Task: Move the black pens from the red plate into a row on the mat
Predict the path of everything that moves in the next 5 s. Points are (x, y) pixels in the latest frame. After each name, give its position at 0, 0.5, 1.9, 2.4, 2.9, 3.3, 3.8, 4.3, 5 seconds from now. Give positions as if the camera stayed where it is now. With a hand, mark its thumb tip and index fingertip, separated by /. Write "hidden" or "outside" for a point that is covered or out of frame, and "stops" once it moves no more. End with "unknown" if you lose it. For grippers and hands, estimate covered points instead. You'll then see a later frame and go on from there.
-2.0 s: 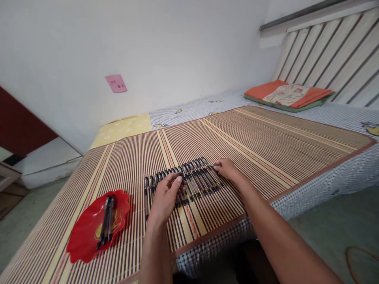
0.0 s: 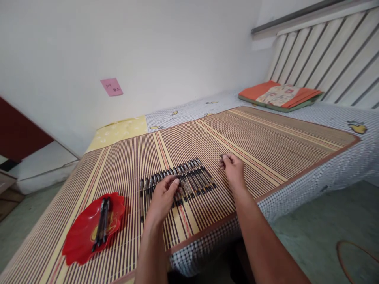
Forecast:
black pen cap: hidden hidden (83, 261) (202, 282) outside outside outside outside outside
left hand: (180, 179)/(181, 179) (175, 185)/(178, 184) outside/(97, 275) outside outside outside outside outside outside

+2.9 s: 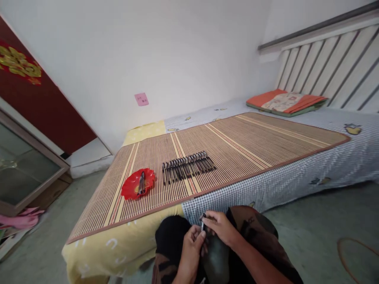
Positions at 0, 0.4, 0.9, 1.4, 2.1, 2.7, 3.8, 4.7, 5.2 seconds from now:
black pen: (203, 228) (207, 225) (199, 226) (197, 227) (200, 226) (201, 226) (205, 232) (203, 185) (198, 173)
black pen cap: (203, 219) (209, 216) (200, 217) (200, 215) (201, 214) (205, 213) (223, 199) (210, 175) (217, 154)
black pen: hidden hidden hidden hidden hidden hidden (201, 225) (199, 183) (192, 168)
left hand: (207, 229)/(206, 235) (210, 228)/(208, 239) (201, 226)/(201, 231) (200, 226)/(199, 235) (201, 227)/(201, 232) (202, 226)/(204, 233) (205, 228)/(206, 235) (208, 183)/(208, 179) (198, 165)/(199, 166)
right hand: (202, 218)/(204, 224) (210, 207)/(216, 215) (201, 211)/(203, 218) (196, 216)/(198, 219) (199, 215)/(197, 217) (200, 214)/(198, 218) (220, 198)/(220, 199) (205, 176)/(204, 178) (218, 156)/(215, 155)

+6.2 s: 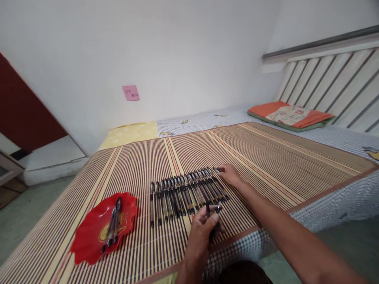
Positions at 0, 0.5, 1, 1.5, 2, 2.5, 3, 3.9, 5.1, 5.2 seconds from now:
black pen: (216, 219) (216, 219) (215, 218) (215, 218) (210, 213) (216, 219) (232, 187) (232, 188) stops
black pen: (208, 210) (208, 209) (208, 209) (207, 208) (202, 207) (209, 210) (216, 214) (218, 218) (231, 224) (240, 232)
left hand: (218, 212)/(219, 207) (218, 211)/(218, 207) (218, 211)/(218, 207) (217, 211)/(217, 207) (212, 208)/(214, 204) (218, 212)/(222, 205) (222, 214)/(221, 211) (225, 217)/(224, 217) (220, 217)/(217, 219) (221, 216)/(218, 220)
right hand: (219, 173)/(215, 171) (218, 171)/(214, 170) (216, 171)/(213, 170) (215, 171)/(213, 169) (215, 196)/(210, 198) (212, 207)/(210, 210) (226, 173)/(230, 179) (223, 178)/(227, 180) (230, 221)/(231, 217) (238, 231)/(238, 226)

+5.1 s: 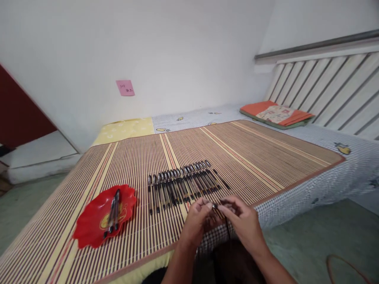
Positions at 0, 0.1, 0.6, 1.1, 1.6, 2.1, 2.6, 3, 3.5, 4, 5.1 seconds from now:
black pen: (221, 207) (229, 214) (232, 224) (228, 217) (225, 215) (225, 213) (234, 179) (222, 176) (225, 181) stops
left hand: (212, 201)/(209, 205) (212, 201)/(210, 205) (208, 199)/(206, 204) (212, 202)/(209, 206) (215, 205)/(210, 207) (218, 208)/(213, 208) (213, 202)/(212, 202) stops
right hand: (220, 205)/(221, 202) (226, 213)/(227, 210) (226, 225)/(219, 218) (227, 218)/(219, 212) (228, 218)/(222, 218) (226, 217)/(219, 207) (234, 179)/(226, 173) (223, 173)/(216, 169) (231, 186)/(227, 176) (229, 186)/(222, 180) (230, 186)/(221, 179)

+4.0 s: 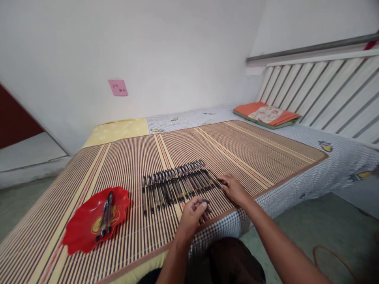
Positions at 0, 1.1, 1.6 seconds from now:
black pen: (217, 180) (219, 181) (227, 184)

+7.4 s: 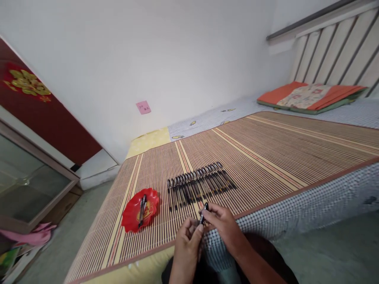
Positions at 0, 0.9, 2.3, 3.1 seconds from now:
black pen: (202, 219) (198, 230) (205, 228) (206, 227)
black pen cap: (206, 207) (212, 214) (235, 165) (228, 164)
left hand: (206, 224)/(201, 231) (204, 228)/(201, 234) (207, 229)/(206, 238) (207, 228)/(207, 238)
right hand: (200, 209)/(204, 218) (201, 213)/(202, 219) (235, 166)/(234, 165) (227, 167)/(226, 165)

